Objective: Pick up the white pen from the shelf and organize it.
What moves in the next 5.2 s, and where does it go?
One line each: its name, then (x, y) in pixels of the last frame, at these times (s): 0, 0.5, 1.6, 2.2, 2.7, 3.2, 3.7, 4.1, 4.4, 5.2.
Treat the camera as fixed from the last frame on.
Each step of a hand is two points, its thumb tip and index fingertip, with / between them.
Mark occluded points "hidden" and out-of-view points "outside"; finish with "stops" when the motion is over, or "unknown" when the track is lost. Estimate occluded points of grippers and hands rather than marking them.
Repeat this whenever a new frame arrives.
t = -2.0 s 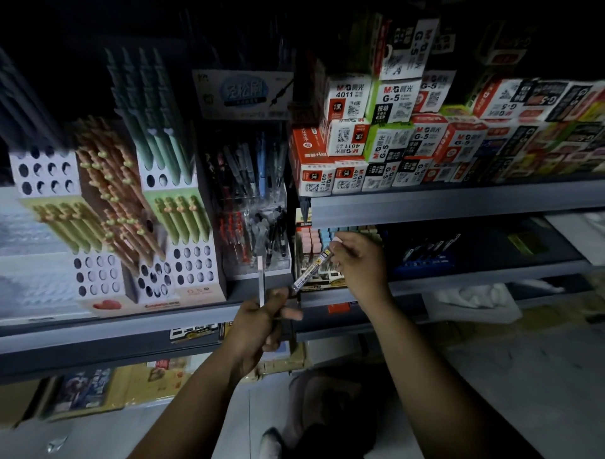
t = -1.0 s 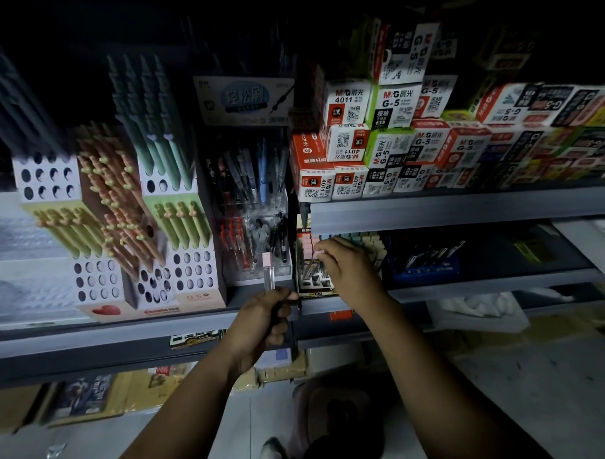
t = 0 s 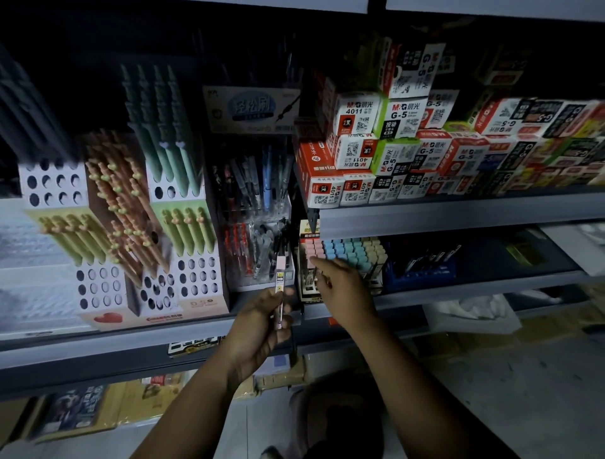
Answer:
pink-capped pencil lead tube: (280, 289) (302, 287) (324, 270) (321, 274) (321, 273) hidden hidden hidden hidden hidden
left hand: (282, 293)/(294, 293) (301, 298)/(311, 295) (303, 288)/(302, 289) (303, 291)/(299, 291) (303, 291)/(301, 295) (304, 291)/(303, 296) (305, 289)/(301, 297) (279, 308)/(275, 308) (190, 350)/(180, 337) unknown
right hand: (321, 275)/(312, 255) (318, 271)/(313, 268) (335, 258)/(332, 256) (330, 262)/(328, 261) (329, 266)/(332, 269) (333, 277)/(332, 277) (326, 269)/(325, 261) (296, 293)/(290, 279) (222, 320)/(213, 312) unknown

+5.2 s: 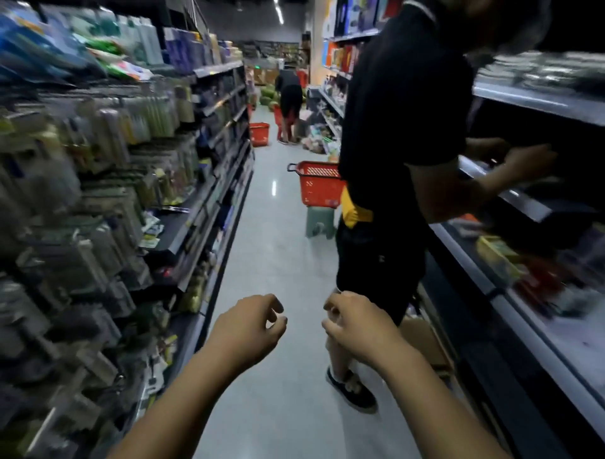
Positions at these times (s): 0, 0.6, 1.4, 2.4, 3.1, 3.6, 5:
left hand: (285, 314)/(283, 310) (224, 177)/(222, 179) (247, 114)/(246, 116) (275, 77)/(275, 79) (308, 68)/(308, 69) (337, 70)/(337, 71) (380, 80)/(384, 79)
right hand: (323, 317)/(324, 305) (242, 180)/(244, 178) (253, 116)/(255, 116) (279, 80)/(281, 80) (313, 69)/(315, 69) (342, 72)/(344, 72) (386, 82)/(386, 83)

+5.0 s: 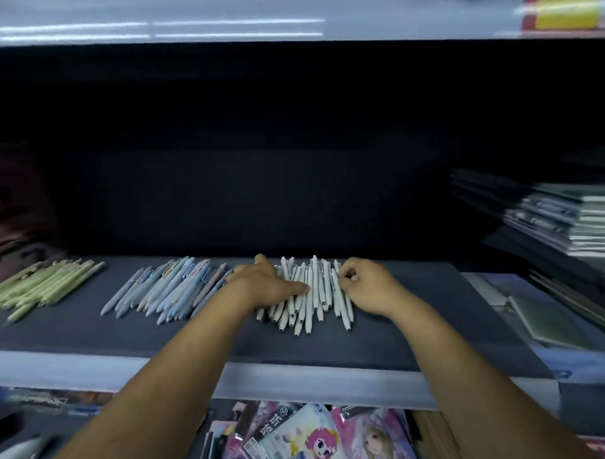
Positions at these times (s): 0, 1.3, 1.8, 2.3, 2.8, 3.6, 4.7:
bunch of white pens: (286, 295) (282, 293) (277, 294) (273, 293) (280, 289) (259, 271) (249, 227)
left hand: (310, 285)/(260, 263) (307, 293)/(281, 262) (299, 294)/(283, 259) (292, 287)/(284, 265) (297, 296)/(283, 266) (283, 262)/(268, 246) (263, 232)/(250, 201)
right hand: (344, 278)/(342, 284) (342, 271)/(342, 272) (334, 263)/(344, 256) (334, 265)/(344, 255) (337, 265)/(346, 264) (319, 243)/(315, 241) (230, 225)/(238, 206)

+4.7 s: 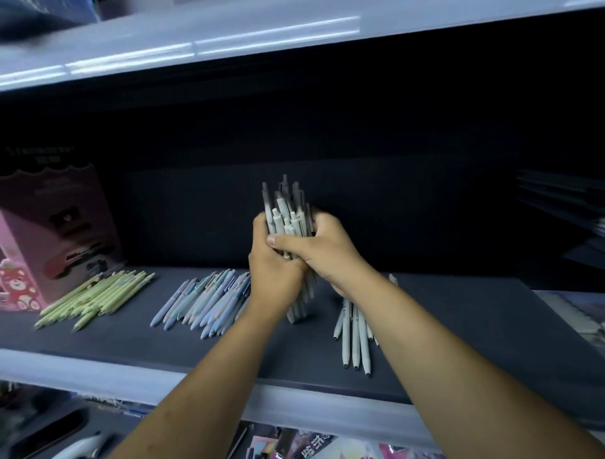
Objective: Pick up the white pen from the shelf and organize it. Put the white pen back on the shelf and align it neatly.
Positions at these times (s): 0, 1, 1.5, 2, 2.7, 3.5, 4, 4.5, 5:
bunch of white pens: (289, 241) (314, 273) (325, 264) (307, 272) (342, 289) hidden hidden hidden hidden
left hand: (304, 246)/(290, 215) (327, 312)/(324, 300) (344, 309)/(344, 292) (336, 315)/(332, 299) (371, 354)/(363, 340) unknown
right hand: (271, 240)/(278, 220) (294, 263)/(309, 253) (308, 239)/(316, 234) (281, 248)/(299, 236) (429, 344)/(446, 319) unknown

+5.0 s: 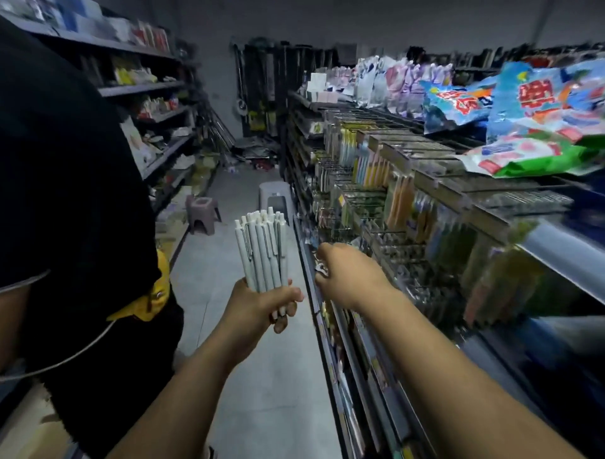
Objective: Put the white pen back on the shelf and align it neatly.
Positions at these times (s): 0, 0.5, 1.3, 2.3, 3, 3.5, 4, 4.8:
bunch of white pens: (265, 258) (264, 168) (233, 134) (181, 125) (135, 135) (126, 139) (121, 142) (115, 144)
white click pen: hidden hidden hidden hidden hidden (128, 138) (120, 139) (102, 144)
left hand: (302, 294)/(291, 285) (283, 184)/(280, 183) (245, 141)/(241, 141) (192, 129)/(188, 130) (146, 136)/(141, 140) (137, 139)/(133, 142) (132, 141)/(129, 146) (127, 143)/(122, 149)
right hand: (316, 270)/(322, 257) (296, 178)/(299, 175) (247, 139)/(245, 138) (188, 127)/(186, 127) (144, 137)/(140, 136) (128, 138)/(129, 139) (120, 139)/(122, 141) (102, 144)/(105, 146)

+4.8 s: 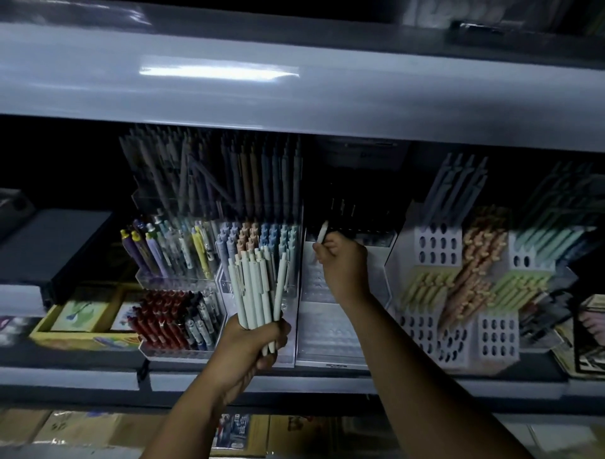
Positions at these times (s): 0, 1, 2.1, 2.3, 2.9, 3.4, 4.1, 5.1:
bunch of white pens: (256, 297) (264, 289) (258, 288) (256, 289) (265, 294) (269, 290) (277, 293) (274, 293)
white click pen: (320, 242) (308, 255) stops
white click pen: hidden hidden (345, 250) (336, 248) (318, 254) stops
white click pen: hidden hidden hidden hidden hidden hidden (303, 283) (329, 252)
left hand: (287, 334)/(282, 318) (294, 328)/(288, 314) (292, 323)/(280, 314) (291, 324)/(279, 315) (298, 329)/(286, 319) (306, 325)/(294, 313) (312, 330)/(302, 316) (307, 330)/(302, 316)
right hand: (317, 244)/(322, 254) (310, 259)/(313, 254) (347, 247)/(345, 257) (339, 241)/(340, 252) (320, 254)/(325, 261) (311, 255)/(313, 264) (307, 278)/(306, 280) (330, 248)/(338, 260)

